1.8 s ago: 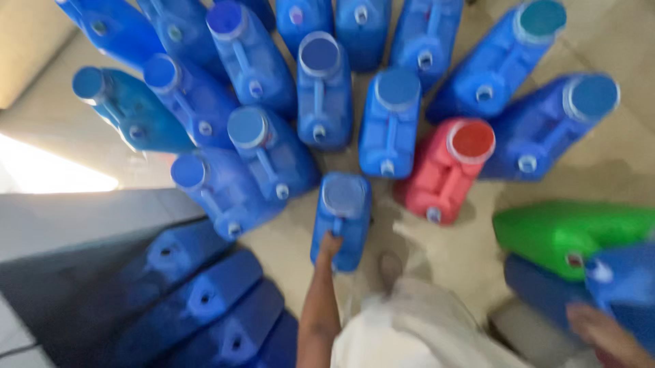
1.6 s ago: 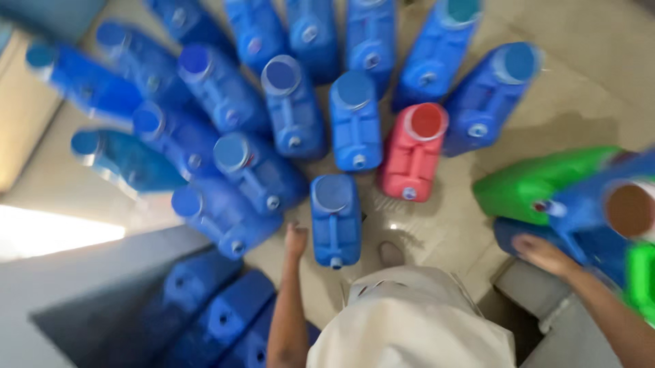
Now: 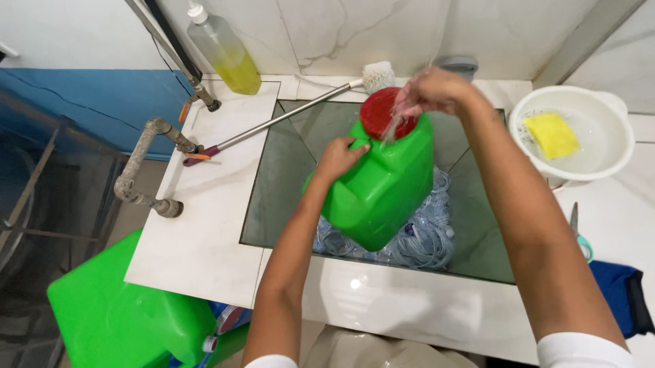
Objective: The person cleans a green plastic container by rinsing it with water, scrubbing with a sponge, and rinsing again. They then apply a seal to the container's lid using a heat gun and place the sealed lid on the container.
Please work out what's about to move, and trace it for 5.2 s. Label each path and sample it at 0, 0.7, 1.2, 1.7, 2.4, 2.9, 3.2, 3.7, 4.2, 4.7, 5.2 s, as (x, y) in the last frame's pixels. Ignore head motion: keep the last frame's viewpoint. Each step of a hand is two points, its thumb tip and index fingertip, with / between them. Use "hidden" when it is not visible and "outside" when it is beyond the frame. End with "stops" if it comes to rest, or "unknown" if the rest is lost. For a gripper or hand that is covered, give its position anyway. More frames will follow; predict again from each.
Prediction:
green plastic jerrycan: (377, 184) (383, 195) (393, 202) (381, 210) (380, 217) (378, 204) (374, 196) (376, 198) stops
red screw lid: (388, 113) (443, 151) (446, 175) (435, 155) (392, 114) (396, 130) (636, 191) (613, 245) stops
red and white toothbrush: (527, 207) (527, 207) (527, 207) (527, 207) (527, 207) (527, 207) (527, 207) (526, 211) (432, 204) (392, 172) (403, 184)
left hand: (365, 148)/(355, 149) (387, 171)/(387, 160) (397, 178)/(396, 171) (373, 193)/(371, 183) (390, 212)/(392, 187) (389, 171)/(388, 154) (372, 170)/(364, 158) (377, 176)/(365, 163) (373, 173)/(369, 163) (371, 174)/(370, 165) (376, 167)/(376, 164)
right hand: (412, 87)/(403, 97) (409, 158)/(423, 139) (419, 146)/(432, 156) (423, 166)/(424, 124) (414, 106)/(409, 108) (422, 136)/(418, 110) outside (506, 210)/(541, 208) (452, 244)/(446, 210) (405, 202)/(403, 182) (418, 209)/(416, 187)

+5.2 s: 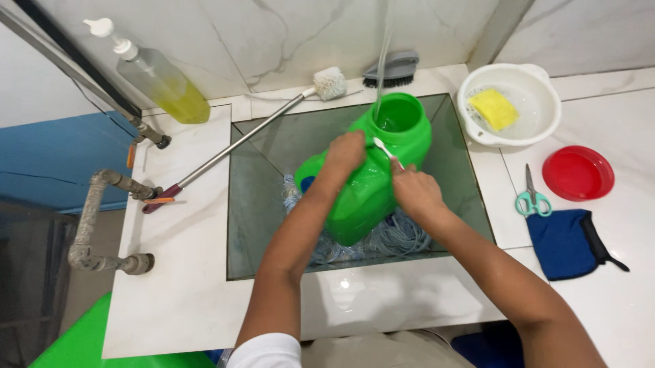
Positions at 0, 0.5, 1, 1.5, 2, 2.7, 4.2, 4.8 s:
green plastic jerrycan: (366, 174) (357, 176) (369, 177) (365, 176) (358, 174) (381, 166) (273, 97) (329, 111)
red and white toothbrush: (389, 154) (399, 141) (379, 141) (373, 146) (509, 172) hidden hidden hidden
left hand: (356, 145)/(356, 142) (350, 162)/(344, 155) (372, 160)/(371, 156) (360, 157)/(360, 149) (347, 150)/(338, 142) (385, 136)/(382, 131) (155, 201)/(186, 187) (133, 203)/(176, 179)
right hand: (406, 177)/(400, 156) (406, 166)/(403, 145) (393, 150)/(395, 150) (401, 169)/(381, 148) (511, 202)/(513, 183) (385, 76)/(372, 80) outside (381, 54)/(387, 49)

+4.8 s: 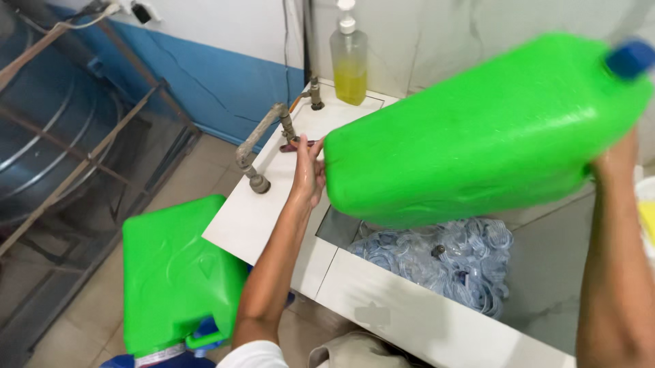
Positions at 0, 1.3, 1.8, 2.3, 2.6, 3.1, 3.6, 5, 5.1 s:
green plastic jerrycan: (486, 138) (480, 225) (461, 221) (441, 226) (434, 226) (442, 226) (449, 208) (488, 207) (495, 213)
yellow sponge: (647, 220) (647, 220) (644, 216) (492, 195) (521, 205) (524, 215) (507, 192) (540, 150) (542, 151)
left hand: (303, 134)/(331, 134) (502, 197)/(482, 204) (473, 186)/(460, 148) (449, 205)/(445, 192) (455, 207)/(454, 188) (483, 223)/(460, 200) (427, 191)/(427, 183) (489, 190)/(480, 186) (488, 187)/(475, 184)
right hand: (576, 108)/(581, 107) (495, 210)/(528, 186) (628, 227)/outside (485, 207)/(486, 195) (509, 209)/(511, 205) (516, 218)/(518, 216) (494, 189)/(486, 185) (513, 164)/(500, 158) (509, 175)/(492, 166)

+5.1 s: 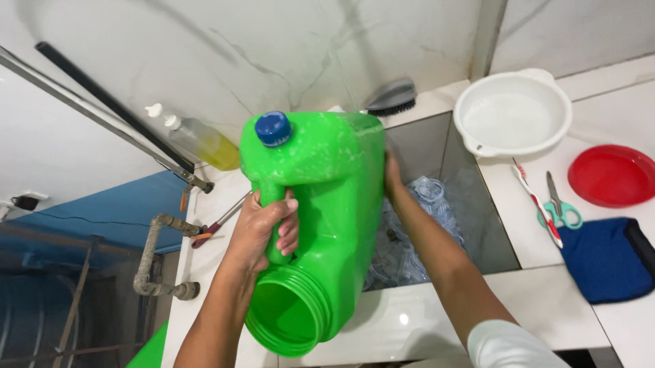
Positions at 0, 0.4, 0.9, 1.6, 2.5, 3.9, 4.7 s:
green plastic jerrycan: (315, 220) (297, 192) (299, 191) (345, 212) (368, 208) (365, 209) (353, 213)
yellow sponge: (376, 122) (387, 122) (397, 129) (410, 139) (498, 126) stops
left hand: (292, 205)/(284, 208) (235, 203)/(236, 183) (239, 198)/(235, 172) (350, 187)/(343, 172) (363, 159)/(362, 160) (350, 157)/(339, 144) (325, 196)/(317, 203)
right hand: (384, 147)/(368, 147) (396, 129)/(373, 137) (392, 138)/(386, 151) (426, 128)/(424, 134) (366, 127)/(359, 136) (357, 124)/(351, 132) (365, 125)/(364, 138)

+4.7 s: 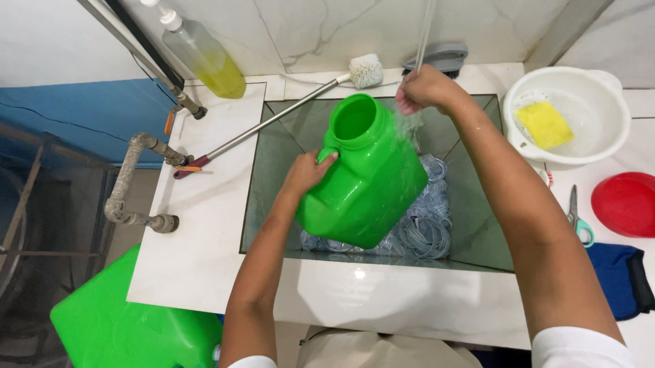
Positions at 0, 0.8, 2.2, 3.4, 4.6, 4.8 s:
green plastic jerrycan: (360, 179) (394, 170) (357, 140) (379, 100) (454, 117) (451, 123)
orange valve lever: (188, 169) (188, 169) (188, 169) hidden (160, 154) (158, 155)
left hand: (336, 155)/(323, 158) (386, 118)/(385, 120) (257, 192)/(275, 191) (173, 131)/(180, 101) (171, 152)/(152, 146) (173, 154)/(152, 145)
right hand: (402, 86)/(397, 100) (405, 75)/(391, 89) (397, 31)/(413, 11) (427, 90)/(425, 97) (404, 152)/(395, 153) (404, 154)/(395, 155)

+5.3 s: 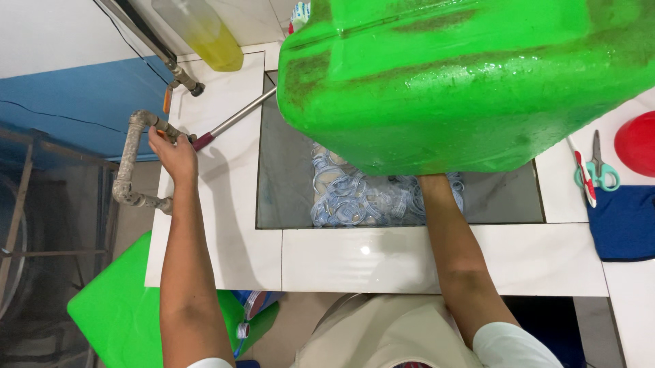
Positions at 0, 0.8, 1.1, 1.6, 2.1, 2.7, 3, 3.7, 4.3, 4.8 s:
green plastic jerrycan: (455, 77) (440, 42) (445, 45) (332, 32) (594, 84) outside outside outside outside outside
red screw lid: (638, 144) (638, 144) (638, 144) (638, 144) (638, 144) (638, 144) (638, 144) (638, 144) (638, 144) (652, 145)
orange valve lever: (162, 134) (194, 146) (194, 146) (194, 146) (194, 146) hidden hidden hidden hidden hidden
left hand: (180, 135)/(152, 124) (272, 81)/(290, 61) (316, 110)/(329, 100) (288, 127)/(279, 92) (429, 143)/(416, 74) (654, 188)/(622, 93) outside outside outside outside
right hand: (416, 115)/(406, 115) (420, 92)/(410, 89) (441, 86)/(431, 81) (450, 107)/(446, 99) (550, 167)/(545, 156) outside outside unknown

